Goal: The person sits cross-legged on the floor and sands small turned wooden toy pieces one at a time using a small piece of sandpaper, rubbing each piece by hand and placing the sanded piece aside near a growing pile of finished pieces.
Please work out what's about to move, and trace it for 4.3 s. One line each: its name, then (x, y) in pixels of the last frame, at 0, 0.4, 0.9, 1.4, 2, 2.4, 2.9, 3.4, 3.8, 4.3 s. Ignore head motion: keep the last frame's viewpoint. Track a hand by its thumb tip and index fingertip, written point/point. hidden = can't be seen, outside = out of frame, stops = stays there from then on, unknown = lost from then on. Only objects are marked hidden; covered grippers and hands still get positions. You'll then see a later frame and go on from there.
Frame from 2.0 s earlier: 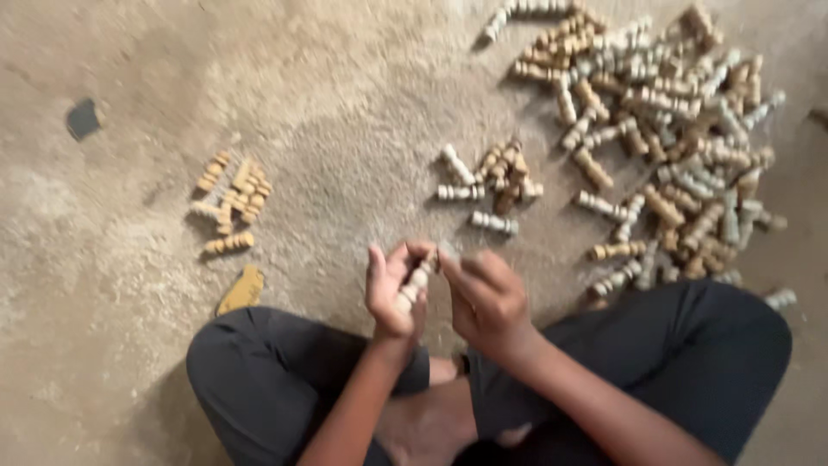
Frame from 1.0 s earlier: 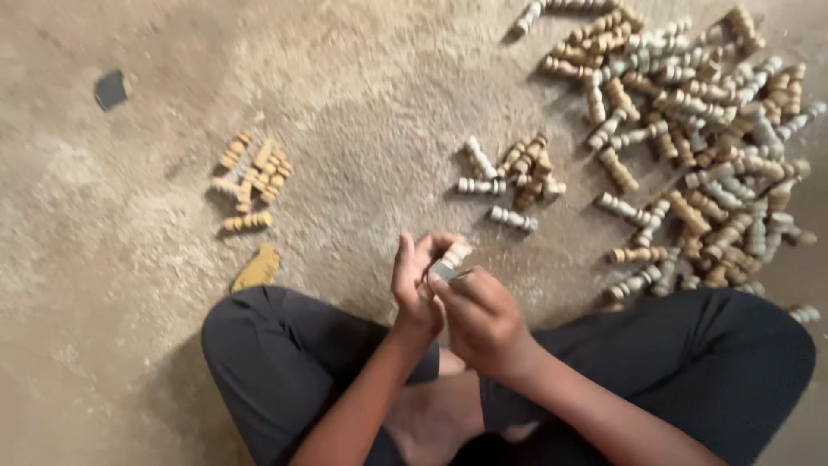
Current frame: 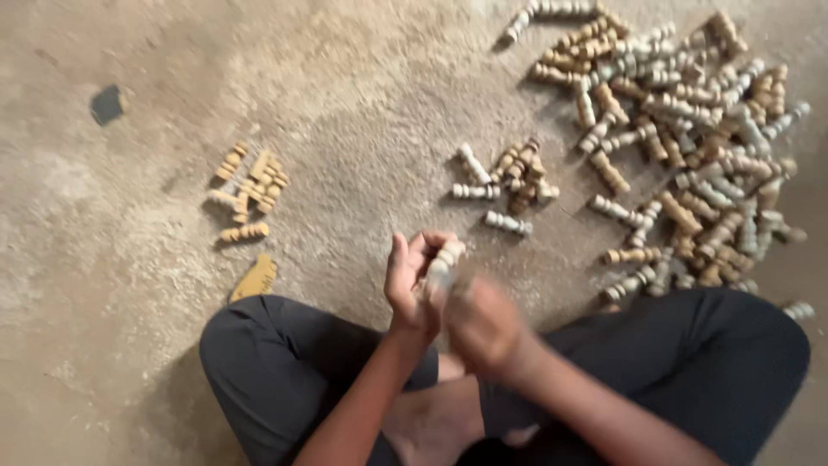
pale turned wooden spindle: (440, 267) (426, 269) (438, 269) (433, 273) (437, 281) (433, 277) (443, 282) (444, 311) (439, 314) (429, 322)
small gray sandpaper piece: (441, 281) (420, 304) (446, 273) (439, 279) (450, 256) (447, 290) (465, 263) (476, 271) (472, 285) (448, 316)
left hand: (389, 240)/(447, 243) (384, 240)/(439, 241) (397, 243)/(445, 236) (399, 251)/(451, 243) (405, 263)/(448, 247) (405, 269)/(443, 246) (419, 275)/(447, 247) (404, 307)/(457, 270) (396, 309)/(455, 272) (392, 331)/(443, 277)
right hand: (452, 292)/(442, 285) (450, 308)/(435, 296) (450, 291)/(448, 280) (459, 295)/(447, 283) (462, 287)/(458, 280) (459, 300)/(451, 289) (466, 293)/(460, 284) (477, 292)/(482, 287) (480, 303)/(493, 296) (461, 341)/(452, 320)

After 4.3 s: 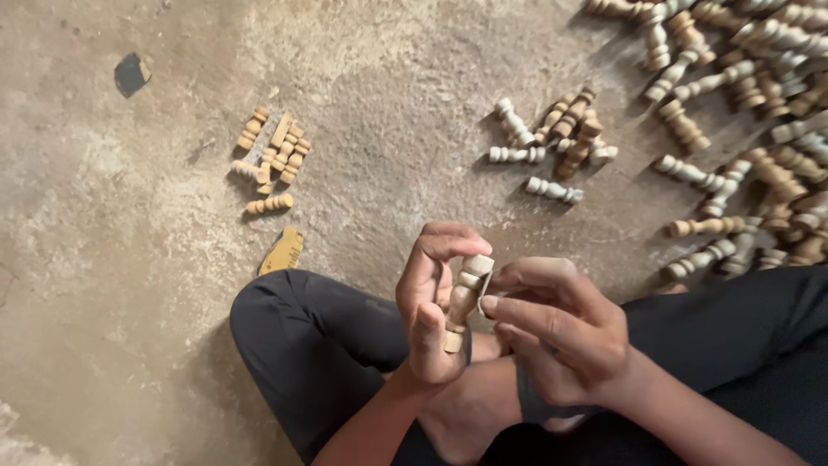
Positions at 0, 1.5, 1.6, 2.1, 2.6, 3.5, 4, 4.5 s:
pale turned wooden spindle: (463, 302) hidden hidden hidden (475, 258) (474, 262) (476, 256) (478, 251)
left hand: (421, 313)/(479, 250) (469, 275)/(462, 193) (503, 290)/(492, 195) (476, 248)/(492, 188) (443, 223)/(469, 202) (442, 232)/(474, 216) (515, 287)/(513, 220) (453, 225)/(472, 198)
right hand: (500, 321)/(490, 299) (492, 304)/(463, 279) (505, 314)/(475, 292) (486, 276)/(477, 246) (487, 256)/(480, 229) (475, 252)/(473, 239) (516, 272)/(506, 257) (469, 251)/(467, 232)

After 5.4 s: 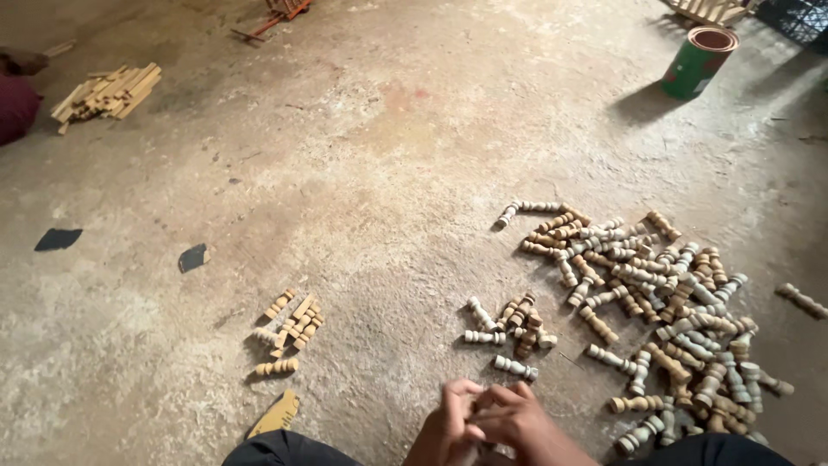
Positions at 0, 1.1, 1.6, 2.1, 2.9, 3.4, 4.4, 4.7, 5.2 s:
pale turned wooden spindle: (458, 434) (449, 415) hidden hidden hidden hidden (500, 449) (445, 409) (460, 420)
small gray sandpaper piece: hidden hidden hidden hidden hidden hidden (518, 464) (509, 449) (493, 420)
left hand: (469, 427)/(472, 388) (443, 380)/(465, 379) (487, 426)/(491, 390) (446, 379)/(462, 368) (490, 421)/(494, 405) (433, 373)/(456, 373) (489, 431)/(495, 408) (408, 372)/(445, 379) (425, 432)/(461, 389)
right hand: (468, 447)/(463, 436) (464, 416)/(455, 400) (492, 442)/(487, 432) (464, 422)/(454, 416) (498, 462)/(495, 445) (470, 418)/(462, 393) outside/(491, 465) (460, 422)/(454, 395) (481, 430)/(482, 389)

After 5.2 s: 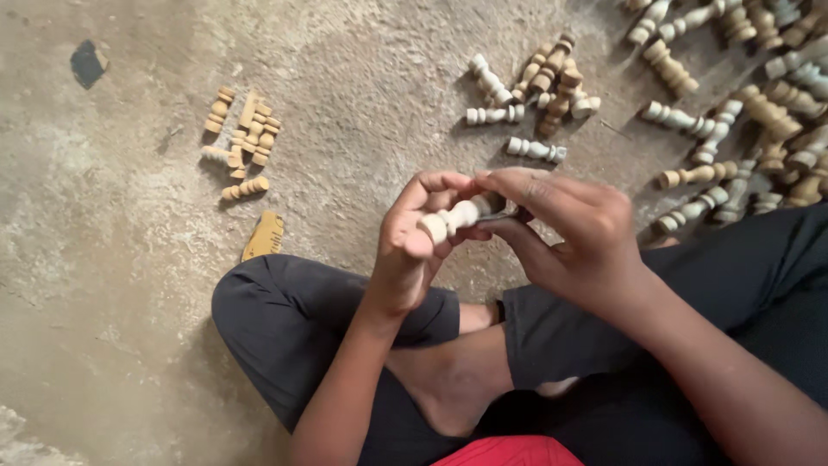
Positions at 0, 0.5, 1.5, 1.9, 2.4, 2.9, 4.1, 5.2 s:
pale turned wooden spindle: (459, 216) (451, 222) (477, 264) (460, 227) (461, 228) (468, 231) (482, 246) (500, 238)
small gray sandpaper piece: (502, 212) (525, 200) (540, 195) hidden hidden hidden hidden hidden
left hand: (412, 241)/(463, 177) (424, 290)/(450, 161) (513, 344)/(459, 209) (486, 291)/(418, 163) (481, 285)/(414, 151) (461, 294)/(422, 140) (461, 316)/(436, 154) (480, 309)/(462, 153)
right hand: (488, 223)/(487, 178) (540, 212)/(509, 162) (556, 209)/(546, 155) (485, 252)/(464, 219) (511, 253)/(482, 226) (508, 227)/(477, 205) (525, 269)/(489, 221) (555, 257)/(526, 203)

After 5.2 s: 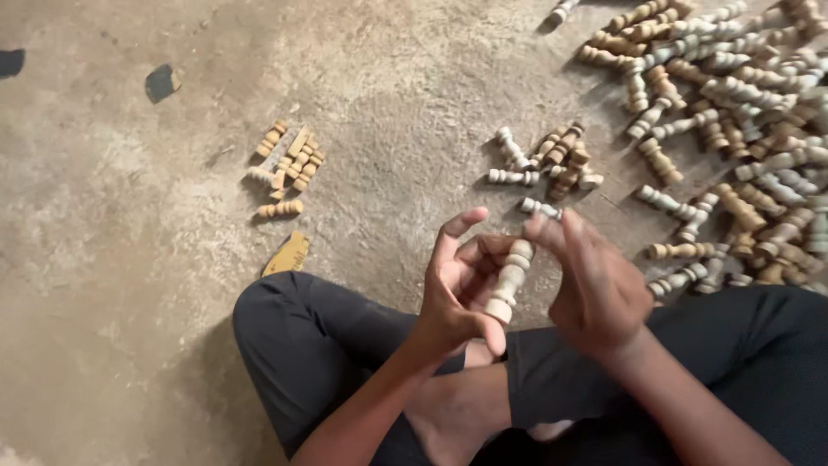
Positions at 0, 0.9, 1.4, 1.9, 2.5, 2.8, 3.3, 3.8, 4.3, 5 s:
pale turned wooden spindle: (511, 280) (506, 258) (509, 252) (484, 255) (486, 262) (479, 258) (471, 231) (478, 243) (489, 252) (497, 257)
left hand: (491, 335)/(483, 206) (494, 312)/(484, 208) (497, 278)/(489, 196) (481, 273)/(474, 200) (476, 281)/(475, 202) (489, 262)/(467, 196) (450, 253)/(479, 193) (467, 261)/(495, 215) (507, 291)/(505, 220) (496, 293)/(514, 222)
right hand: (551, 310)/(529, 258) (529, 283)/(520, 254) (538, 260)/(517, 233) (524, 258)/(505, 223) (506, 280)/(483, 249) (513, 260)/(497, 226) (519, 274)/(494, 244) (487, 272)/(480, 248) (502, 255)/(501, 224) (501, 288)/(496, 266)

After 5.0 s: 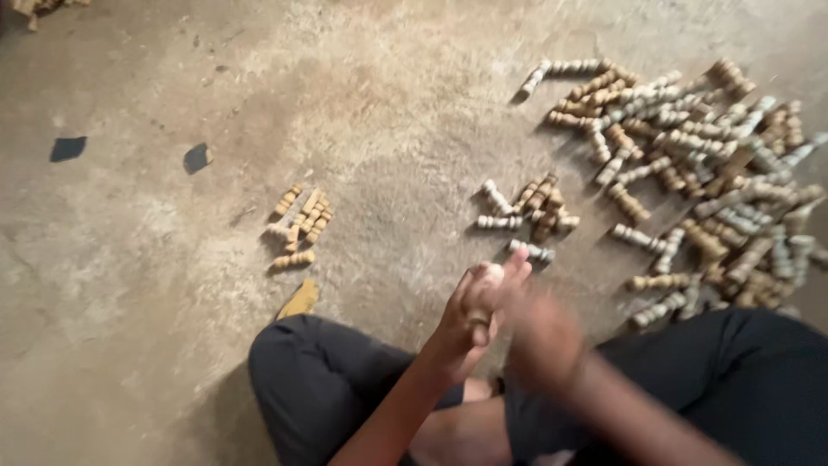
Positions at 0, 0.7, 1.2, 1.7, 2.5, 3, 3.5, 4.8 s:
pale turned wooden spindle: (485, 295) (492, 296) (479, 287) (480, 284) (480, 286) (480, 283) (468, 279) (480, 271)
left hand: (482, 326)/(500, 264) (497, 316)/(505, 252) (488, 306)/(499, 260) (476, 323)/(487, 252) (459, 316)/(503, 251) (449, 305)/(514, 275) (481, 306)/(482, 258) (471, 272)/(480, 293)
right hand: (491, 324)/(483, 303) (508, 307)/(496, 286) (512, 296)/(504, 277) (517, 296)/(494, 276) (494, 311)/(491, 284) (487, 319)/(491, 297) (494, 304)/(477, 282) (532, 266)/(500, 246)

